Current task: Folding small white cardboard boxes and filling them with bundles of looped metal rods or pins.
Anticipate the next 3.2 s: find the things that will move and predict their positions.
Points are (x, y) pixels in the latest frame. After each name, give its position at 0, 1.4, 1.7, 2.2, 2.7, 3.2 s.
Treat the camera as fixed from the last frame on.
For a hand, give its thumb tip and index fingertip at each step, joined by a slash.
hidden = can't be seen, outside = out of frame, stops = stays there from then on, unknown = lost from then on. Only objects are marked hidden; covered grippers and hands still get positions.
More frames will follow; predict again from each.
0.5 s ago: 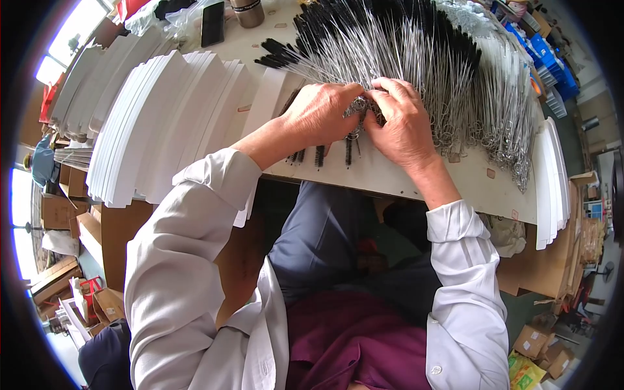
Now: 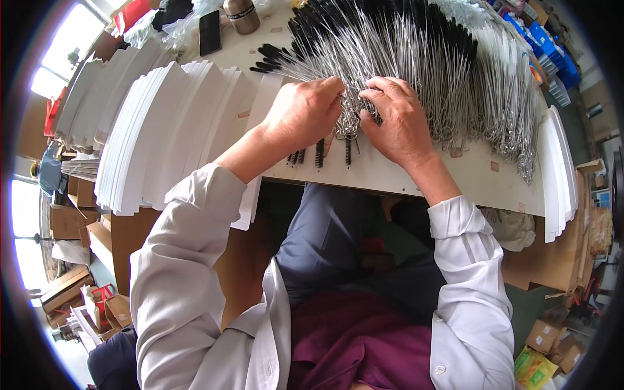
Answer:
small bundle of looped wire brushes with black tips: (305, 70) outside (245, 6) (357, 100) (482, 136) (489, 168)
right hand: (370, 110)/(367, 92) (361, 109)/(363, 85) (357, 110)/(360, 85) (483, 63)/(393, 58) (498, 124)/(477, 105) (500, 151)/(485, 142)

